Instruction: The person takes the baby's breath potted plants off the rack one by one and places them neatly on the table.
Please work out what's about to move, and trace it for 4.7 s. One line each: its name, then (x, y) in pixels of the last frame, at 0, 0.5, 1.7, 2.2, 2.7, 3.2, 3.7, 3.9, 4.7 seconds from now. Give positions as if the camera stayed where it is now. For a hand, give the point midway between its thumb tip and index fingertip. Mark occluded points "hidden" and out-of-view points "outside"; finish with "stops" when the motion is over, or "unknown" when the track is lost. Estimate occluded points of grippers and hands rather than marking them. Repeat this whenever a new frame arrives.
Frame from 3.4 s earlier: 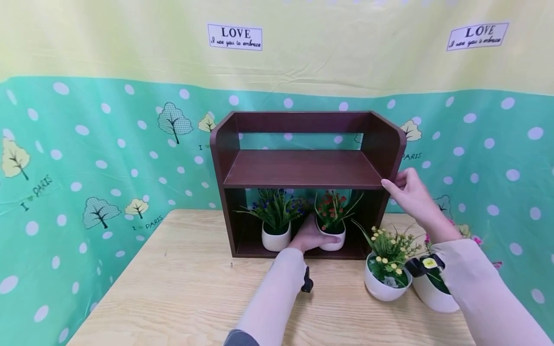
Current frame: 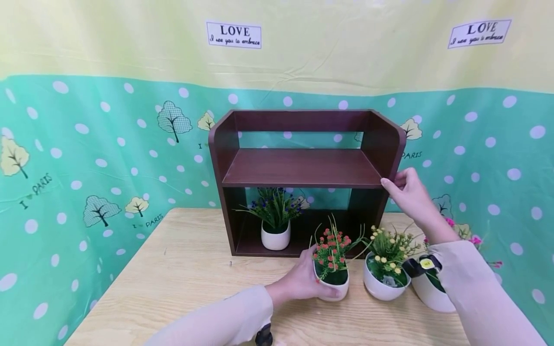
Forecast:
left hand: (326, 269) (318, 263) (270, 236) (266, 231) (275, 226) (279, 224) (279, 225) (280, 226) (278, 232)

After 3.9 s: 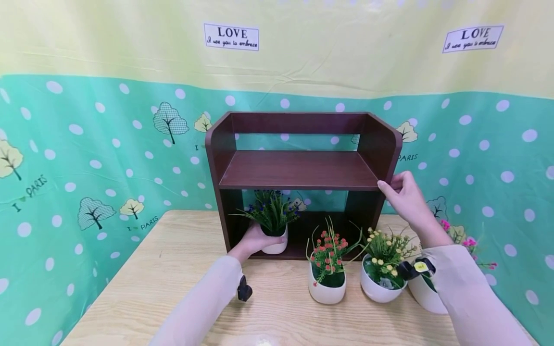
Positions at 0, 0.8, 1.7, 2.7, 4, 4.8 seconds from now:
white pot with blue flowers: (273, 225) (270, 232) (266, 252) (260, 265) stops
left hand: (277, 228) (275, 234) (267, 258) (264, 275) (243, 237) (243, 216)

